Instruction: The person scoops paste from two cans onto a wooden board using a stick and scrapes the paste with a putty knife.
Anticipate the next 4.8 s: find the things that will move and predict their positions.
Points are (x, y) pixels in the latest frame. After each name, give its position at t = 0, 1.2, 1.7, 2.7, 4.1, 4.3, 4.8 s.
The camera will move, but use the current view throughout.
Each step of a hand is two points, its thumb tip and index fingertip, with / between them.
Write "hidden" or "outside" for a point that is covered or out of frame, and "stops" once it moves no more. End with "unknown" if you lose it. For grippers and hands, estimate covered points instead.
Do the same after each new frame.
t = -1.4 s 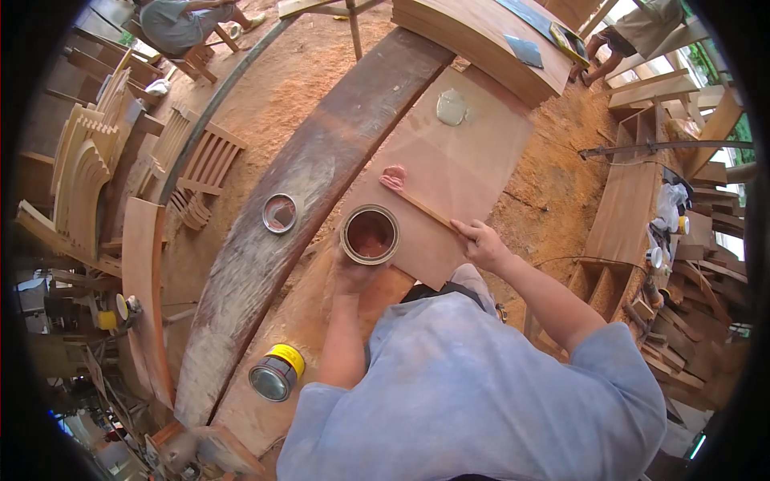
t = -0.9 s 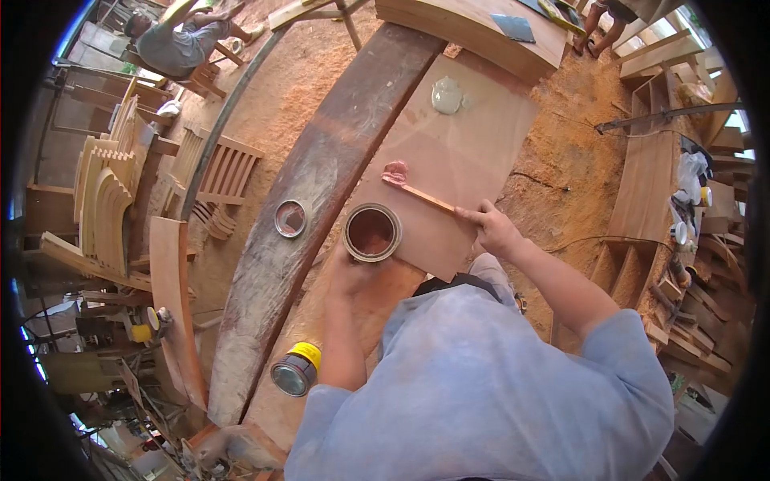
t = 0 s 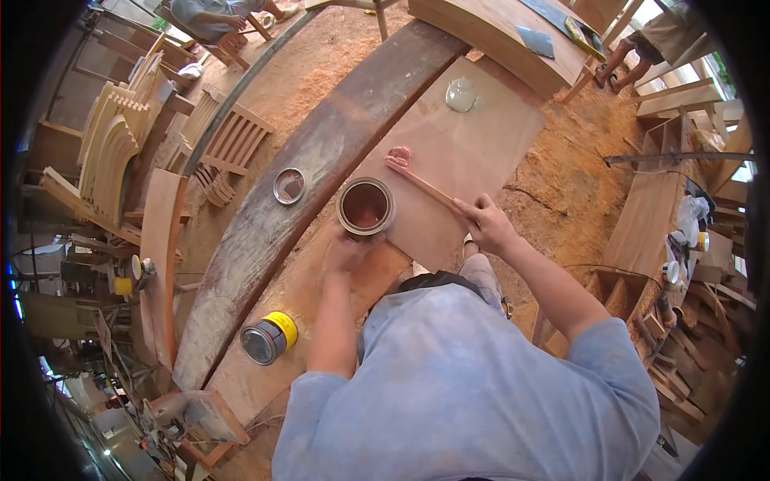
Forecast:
metal can with blue label: (366, 207) (366, 205) (365, 205) (389, 211) (369, 201) stops
wooden stick: (427, 189) (426, 186) (428, 189) (417, 202) (410, 220) stops
left hand: (377, 234)/(367, 214) (385, 233)/(367, 211) (373, 241)/(360, 198) (391, 232)/(390, 202) (382, 229)/(365, 198) stops
right hand: (471, 219)/(454, 202) (475, 214)/(453, 198) (473, 211)/(458, 200) (455, 204)/(448, 201) (444, 253)/(441, 244) stops

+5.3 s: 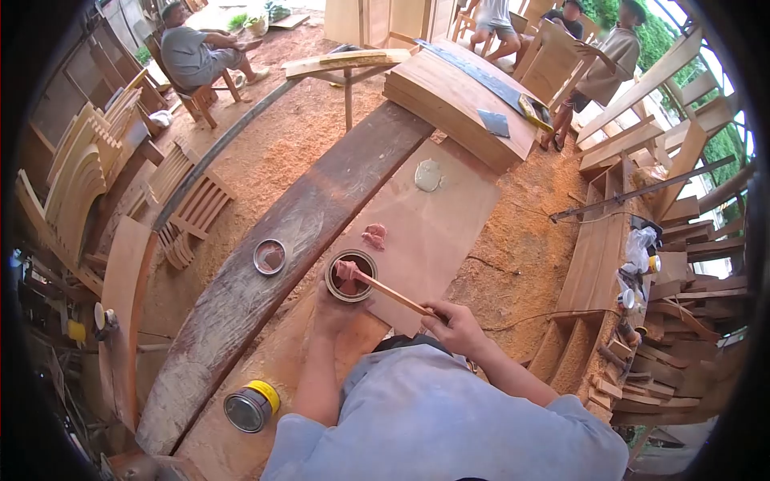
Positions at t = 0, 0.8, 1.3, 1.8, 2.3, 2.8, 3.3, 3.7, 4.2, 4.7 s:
metal can with blue label: (351, 277) (342, 281) (318, 297) (319, 296) (322, 300) (323, 302) (324, 302) (324, 302) (322, 302) (319, 298)
wooden stick: (392, 295) (388, 278) (407, 263) (406, 271) (410, 269) (407, 276) stops
left hand: (373, 299)/(351, 269) (359, 299)/(333, 270) (342, 315)/(315, 290) stops
right hand: (425, 321)/(423, 311) (420, 309)/(414, 297) (443, 295)/(436, 280) (438, 296)/(428, 283) (450, 296)/(439, 280) (445, 297)/(433, 289) (447, 298)/(436, 290) (446, 298)/(436, 287) stops

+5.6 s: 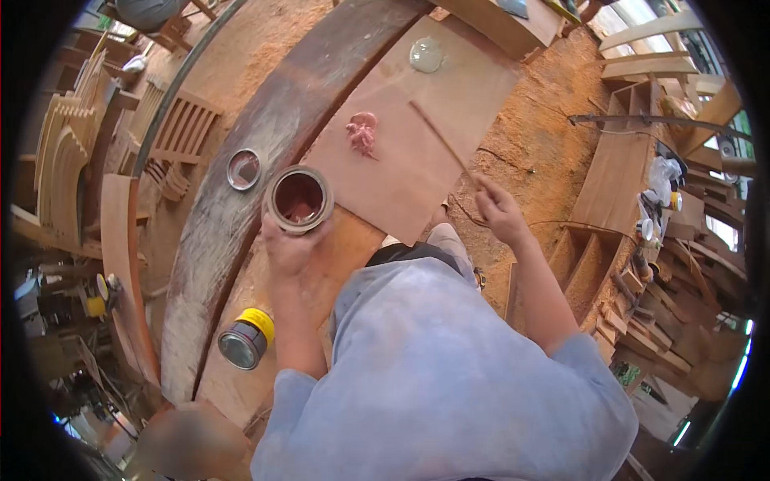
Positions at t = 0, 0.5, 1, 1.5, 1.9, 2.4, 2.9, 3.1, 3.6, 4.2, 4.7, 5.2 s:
metal can with blue label: (300, 200) (330, 190) (310, 194) (299, 201) (299, 201) (302, 200) (306, 202) (303, 200) stops
wooden stick: (446, 146) (360, 172) (371, 202) (352, 195) (346, 211) (388, 160) (387, 169) (390, 167) (394, 165) (392, 173) (396, 172) (405, 171)
left hand: (327, 218)/(293, 187) (335, 219)/(332, 182) (321, 217)/(313, 193) (331, 217)/(312, 199) (329, 217)/(309, 199) (331, 220)/(313, 204) (332, 219)/(306, 202) (333, 216)/(310, 200) (391, 228)/(378, 224) (321, 231)/(324, 238) (295, 228)/(304, 233) (296, 226)/(303, 225)
right hand: (473, 196)/(464, 189) (410, 183)/(405, 176) (422, 212)/(417, 205) (396, 222)/(392, 212) (396, 233)/(392, 221) (427, 204)/(423, 188) (428, 198)/(419, 182) (427, 196)/(420, 181) (428, 190)/(422, 177) (432, 201)/(426, 188) (437, 199)/(431, 188) (450, 203)/(436, 185)

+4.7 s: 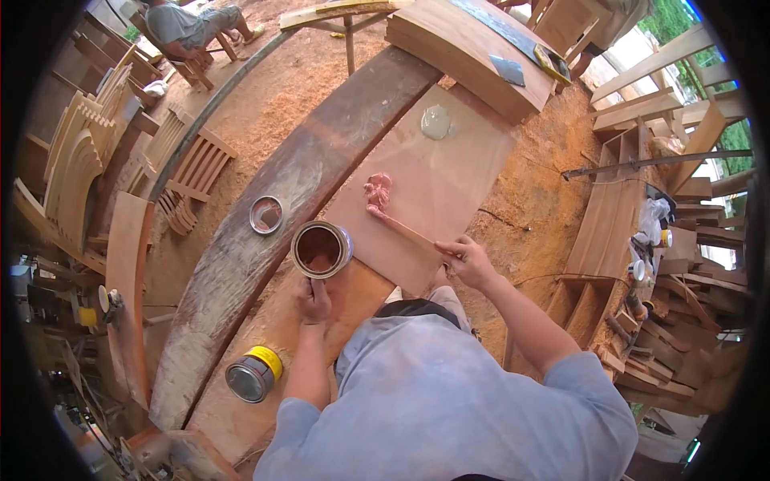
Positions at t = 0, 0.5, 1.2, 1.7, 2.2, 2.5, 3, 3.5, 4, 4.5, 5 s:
wooden stick: (407, 231) (415, 230) (414, 229) (412, 228) (412, 230) (413, 229) (408, 229) (409, 226) (408, 228) (414, 222) (336, 142)
left hand: (311, 276)/(318, 281) (312, 274)/(318, 274) (314, 274)/(317, 276) (312, 272)/(318, 278) (312, 272)/(316, 275) (312, 273)/(317, 281) (309, 269)/(313, 272) (308, 271)/(312, 272) (307, 276)/(310, 272) (340, 345)/(342, 334) (309, 336)/(316, 323)
right hand: (443, 256)/(438, 245) (454, 259)/(442, 242) (455, 253)/(439, 240) (450, 246)/(437, 236) (461, 254)/(445, 239) (458, 252)/(442, 239) (452, 249)/(439, 234) (455, 247)/(436, 234) (461, 244)/(438, 234) (470, 226)/(442, 221) (392, 186)/(382, 181)

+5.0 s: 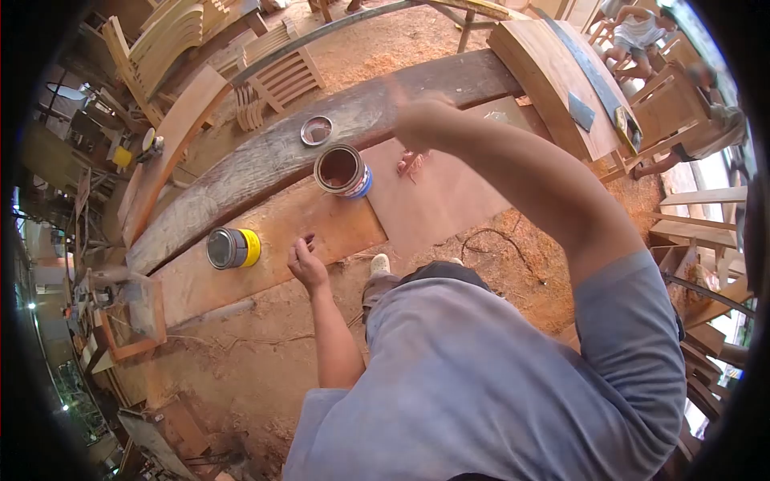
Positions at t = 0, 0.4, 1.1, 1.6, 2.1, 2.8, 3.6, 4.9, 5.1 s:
metal can with blue label: (343, 172) (343, 172) (343, 172) (343, 172) (343, 172) (346, 178) (283, 144) (282, 132) (282, 132)
wooden stick: (396, 91) (376, 89) (478, 242) (541, 183) (577, 170) (586, 190) (506, 181) (359, 138) (375, 142)
round metal can lid: (316, 130) (316, 130) (317, 130) (288, 151) (324, 165) (327, 168) (267, 133) (273, 122) (273, 122)
left hand: (296, 240)/(309, 234) (276, 219)/(290, 216) (330, 133)/(314, 117) (299, 150)/(286, 146) (336, 179)/(311, 178) (340, 143)/(314, 142) (287, 122)/(267, 114) (350, 133)/(368, 148) (362, 124)/(381, 146)
right hand: (424, 146)/(420, 140) (389, 161)/(390, 153) (478, 288)/(483, 274) (524, 233)/(524, 227) (565, 219)/(562, 213) (566, 231)/(564, 224) (505, 235)/(501, 229) (560, 127)/(583, 127) (563, 137)/(581, 135)

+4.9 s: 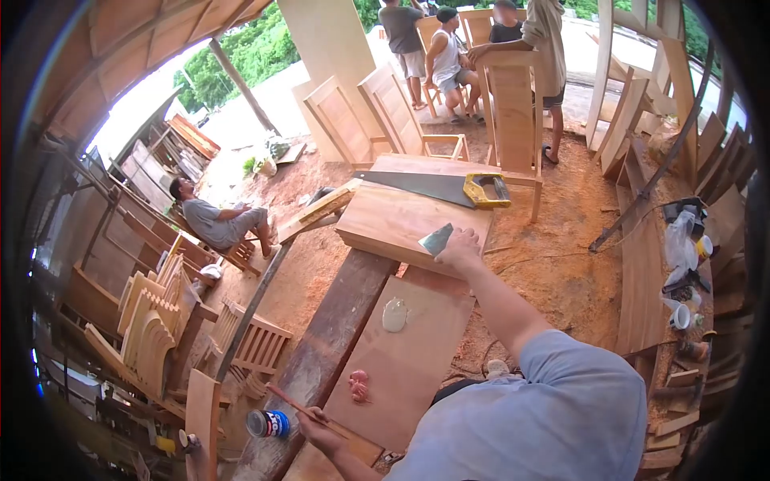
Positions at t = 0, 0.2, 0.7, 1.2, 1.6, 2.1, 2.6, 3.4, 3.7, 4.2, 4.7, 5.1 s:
wooden stick: (306, 411) (317, 407) (332, 365) (338, 379) (336, 376) (333, 365) (327, 384) (342, 376) (338, 373) (346, 390) (359, 368) (338, 375)
flat metal scraper (putty knife): (436, 239) (438, 243) (388, 356) (363, 388) (361, 394) (366, 403) (357, 387) (362, 397) (374, 375) (370, 395) (372, 395) (386, 370)
left hand: (298, 412)/(316, 413) (301, 403)/(322, 406) (330, 352)/(345, 366) (335, 356)/(348, 367) (329, 362)/(344, 371) (330, 356)/(346, 370) (322, 355)/(346, 364) (333, 352)/(343, 357) (322, 352)/(343, 365) (343, 355)/(356, 360) (349, 346)/(367, 348) (322, 346)/(351, 365)
right hand: (439, 261)/(457, 234) (449, 262)/(463, 240) (402, 338)/(390, 335) (362, 378)/(350, 370) (361, 382)/(347, 375) (371, 390)/(350, 379) (362, 378)/(350, 360) (367, 388)/(350, 368) (382, 367)/(366, 342) (370, 388)/(353, 366) (376, 385)/(355, 359) (390, 359)/(375, 337)

